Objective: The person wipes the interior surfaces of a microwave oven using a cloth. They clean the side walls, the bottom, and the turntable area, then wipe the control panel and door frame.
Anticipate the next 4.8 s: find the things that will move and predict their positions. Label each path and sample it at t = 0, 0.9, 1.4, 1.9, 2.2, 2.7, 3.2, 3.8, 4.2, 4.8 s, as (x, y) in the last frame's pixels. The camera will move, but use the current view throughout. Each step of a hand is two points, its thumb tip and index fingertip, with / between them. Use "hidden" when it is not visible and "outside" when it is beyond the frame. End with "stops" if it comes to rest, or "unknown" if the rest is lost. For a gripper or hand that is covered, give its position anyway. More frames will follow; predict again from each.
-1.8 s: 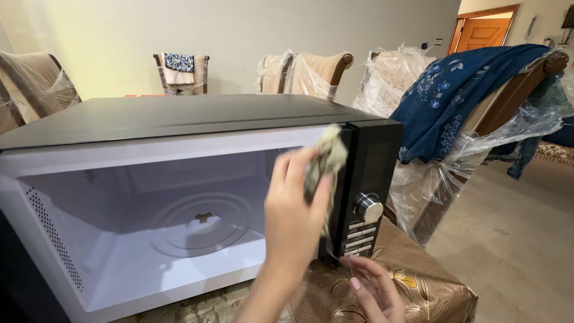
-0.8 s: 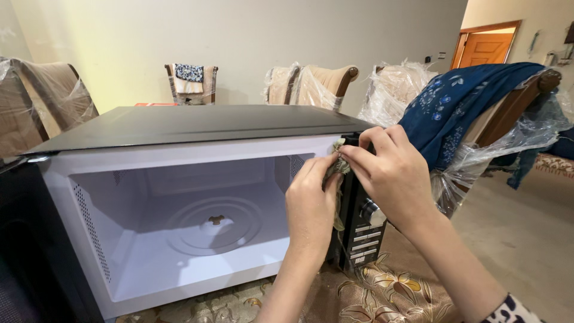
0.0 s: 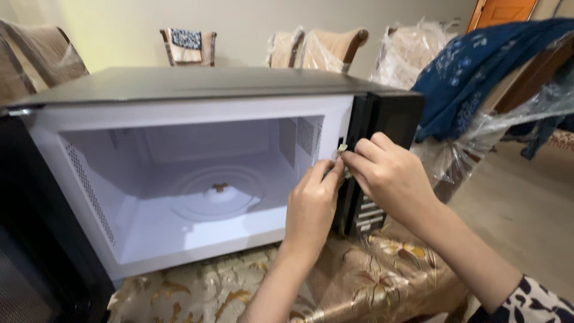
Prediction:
pale green cloth: (342, 160) (331, 220) (347, 194) (341, 180) (336, 190) (318, 240) (333, 176) (326, 163) (316, 185) (329, 150)
left hand: (335, 180)/(339, 165) (322, 233)/(323, 229) (336, 188)/(345, 179) (339, 158)/(337, 154) (332, 188)/(331, 180) (309, 228)/(313, 225) (293, 219)/(290, 210) (285, 221)/(287, 207) stops
right hand: (355, 173)/(348, 157) (340, 228)/(339, 220) (359, 204)/(355, 183) (354, 165)/(345, 138) (350, 192)/(340, 166) (339, 234)/(327, 217) (351, 170)/(337, 147) (336, 139)/(340, 124) (329, 167)/(333, 158) (340, 122)/(345, 114)

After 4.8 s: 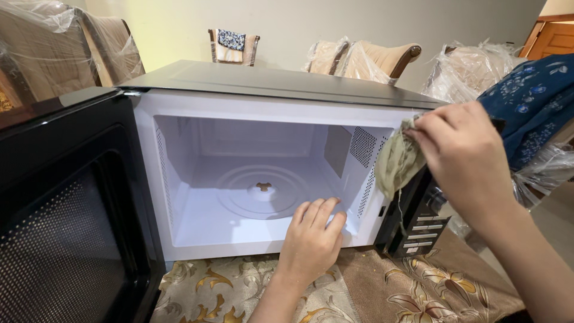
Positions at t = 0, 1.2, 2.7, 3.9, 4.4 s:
pale green cloth: (397, 161) (408, 147) (367, 257) (387, 259) (508, 194)
right hand: (414, 134)/(422, 126) (421, 116)/(429, 107) (389, 241)/(395, 233) (400, 241)/(408, 236) (513, 160)/(520, 150)

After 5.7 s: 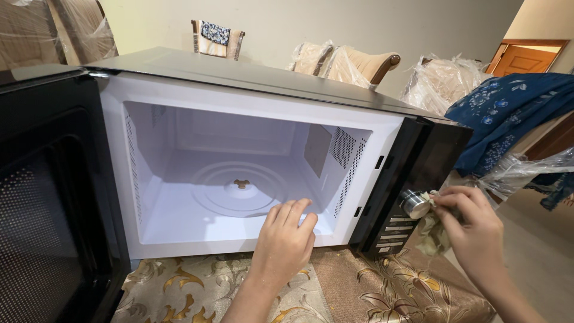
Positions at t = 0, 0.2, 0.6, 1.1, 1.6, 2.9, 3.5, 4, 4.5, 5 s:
pale green cloth: (434, 229) (446, 214) (463, 150) (430, 216) (429, 189) (414, 249) (375, 249) (420, 211) (405, 237) (409, 237)
right hand: (440, 209)/(439, 202) (451, 187)/(449, 182) (464, 124)/(468, 124) (440, 204)/(434, 193) (434, 178)/(434, 170) (426, 225)/(429, 218) (394, 229)/(396, 219) (408, 218)/(412, 204) (412, 222)/(419, 202) (407, 213)/(435, 196)

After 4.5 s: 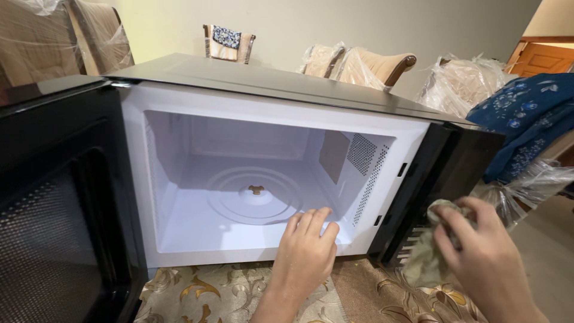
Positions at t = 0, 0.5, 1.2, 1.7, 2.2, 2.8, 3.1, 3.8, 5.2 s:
pale green cloth: (431, 249) (435, 249) (414, 273) (436, 247) (445, 245) (475, 259) (417, 263) (432, 265) (414, 253)
right hand: (439, 233)/(447, 212) (434, 224)/(464, 206) (441, 233)/(441, 232) (437, 235)/(450, 208) (445, 249)/(433, 227) (482, 250)/(508, 236) (437, 242)/(449, 241) (451, 266)/(454, 252) (414, 245)/(421, 237)

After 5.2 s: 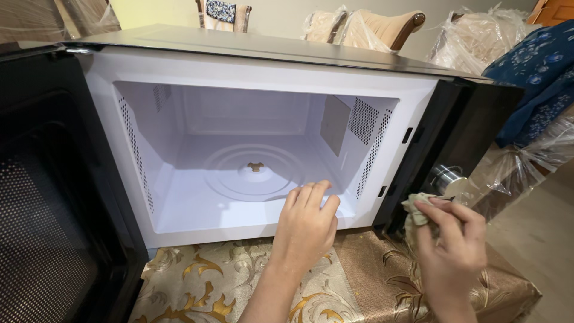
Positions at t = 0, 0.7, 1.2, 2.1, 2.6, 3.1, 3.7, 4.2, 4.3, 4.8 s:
pale green cloth: (418, 220) (434, 230) (412, 222) (418, 218) (446, 230) (408, 225) (417, 230) (466, 223) (449, 224) (420, 220)
right hand: (418, 212)/(426, 203) (450, 211)/(455, 206) (419, 211)/(425, 203) (419, 211)/(426, 200) (447, 225)/(452, 209) (412, 230)/(407, 218) (426, 221)/(426, 205) (473, 213)/(476, 200) (464, 210)/(467, 196) (431, 208)/(435, 188)

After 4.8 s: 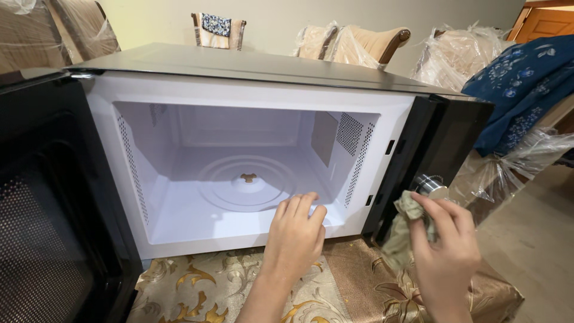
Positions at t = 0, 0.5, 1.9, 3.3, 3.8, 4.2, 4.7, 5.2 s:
pale green cloth: (405, 229) (389, 238) (430, 253) (407, 249) (424, 254) (429, 252) (416, 249) (428, 249)
right hand: (415, 217)/(418, 198) (391, 244)/(386, 226) (439, 239)/(450, 229) (409, 248)/(417, 240) (425, 240)/(438, 238) (442, 234)/(452, 233) (421, 232)/(430, 227) (441, 237)/(449, 234)

